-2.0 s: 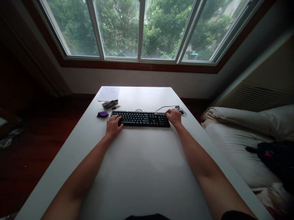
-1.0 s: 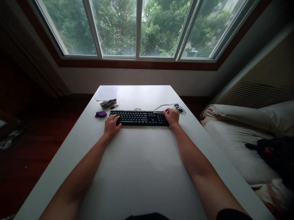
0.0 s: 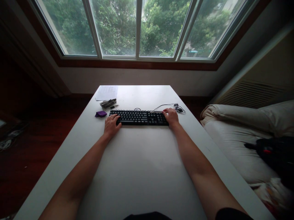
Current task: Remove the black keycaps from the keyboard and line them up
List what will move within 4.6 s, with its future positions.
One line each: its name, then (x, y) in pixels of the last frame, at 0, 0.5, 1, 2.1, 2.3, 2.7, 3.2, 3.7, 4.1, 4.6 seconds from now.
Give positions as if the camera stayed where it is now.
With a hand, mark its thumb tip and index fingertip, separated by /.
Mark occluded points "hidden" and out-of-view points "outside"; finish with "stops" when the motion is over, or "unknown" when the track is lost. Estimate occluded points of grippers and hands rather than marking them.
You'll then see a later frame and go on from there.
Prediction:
small thin cleaning brush: (159, 112) (158, 112) (157, 112) (169, 115) (168, 114) (167, 115) (167, 115) (160, 116) (163, 114) (163, 115)
right hand: (163, 112)/(163, 112) (164, 113)/(161, 111) (163, 112)/(160, 111) (175, 113)/(175, 115) (176, 113)/(175, 115) (176, 112)/(175, 114) (172, 110)/(173, 114) (164, 114)/(166, 113) (169, 115)/(167, 114) (169, 113)/(169, 115)

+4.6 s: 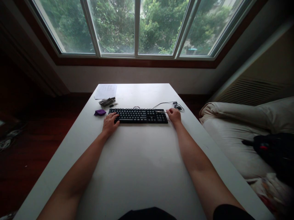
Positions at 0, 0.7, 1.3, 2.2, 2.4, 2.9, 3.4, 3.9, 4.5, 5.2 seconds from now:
small thin cleaning brush: (162, 112) (168, 112) (166, 112) (159, 112) stops
right hand: (168, 111)/(168, 113) (173, 110)/(173, 112) (171, 109)/(171, 110) (164, 110)/(163, 110) (162, 110)/(162, 111) (163, 111)/(162, 110) (163, 110)/(167, 109) (164, 110)/(168, 110) (163, 109)/(165, 110) (164, 110)/(164, 110)

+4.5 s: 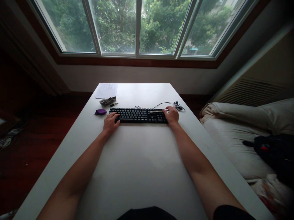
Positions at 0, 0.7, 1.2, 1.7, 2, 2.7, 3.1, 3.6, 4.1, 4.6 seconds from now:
small thin cleaning brush: (157, 111) (158, 112) (156, 111) (154, 111) (150, 112) (148, 112) (149, 112) (142, 113) (136, 109) (132, 111)
right hand: (164, 109)/(166, 110) (165, 110)/(165, 110) (163, 110)/(163, 110) (161, 110)/(161, 111) (156, 113)/(156, 114) (155, 111)/(157, 113) (155, 111)/(157, 113) (152, 114)/(147, 113) (145, 112)/(139, 111) (142, 113)/(136, 111)

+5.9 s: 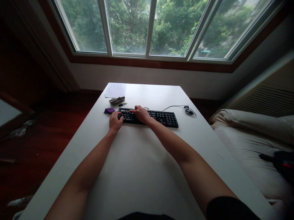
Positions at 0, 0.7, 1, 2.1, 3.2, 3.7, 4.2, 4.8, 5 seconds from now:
small thin cleaning brush: (127, 111) (126, 112) (123, 113) (136, 114) (148, 115) (140, 113) (136, 113) (156, 116) (150, 115)
right hand: (135, 112)/(129, 110) (134, 114)/(128, 111) (131, 114)/(125, 111) (146, 114)/(140, 114) (158, 116)/(151, 115) (149, 115)/(143, 114) (144, 114)/(138, 113) (164, 116)/(159, 116) (159, 116)/(154, 115)

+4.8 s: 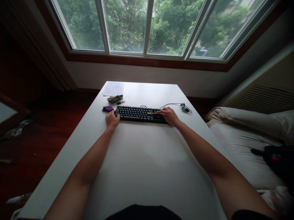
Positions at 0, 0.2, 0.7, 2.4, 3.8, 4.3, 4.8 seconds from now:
small thin cleaning brush: (154, 113) (149, 112) (128, 110) hidden (179, 117) stops
right hand: (162, 114)/(157, 113) (157, 113)/(152, 113) (134, 111)/(129, 109) unknown

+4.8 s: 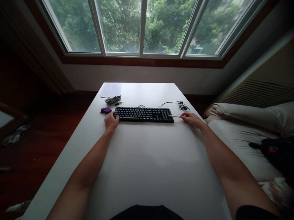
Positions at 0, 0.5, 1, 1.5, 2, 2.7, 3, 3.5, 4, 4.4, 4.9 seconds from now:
small thin cleaning brush: (176, 116) (170, 115) (176, 116) (178, 116) (163, 115) (159, 115) (154, 114) (139, 115) (146, 115) (153, 115) (136, 114)
right hand: (179, 117)/(180, 119) (174, 116)/(176, 117) (179, 116)/(181, 118) (180, 116)/(182, 118) (169, 113)/(171, 113) (164, 112)/(166, 113) (159, 113)/(162, 114) (147, 114)/(145, 114) (154, 115)/(150, 115) (162, 116)/(158, 116) (144, 114)/(141, 114)

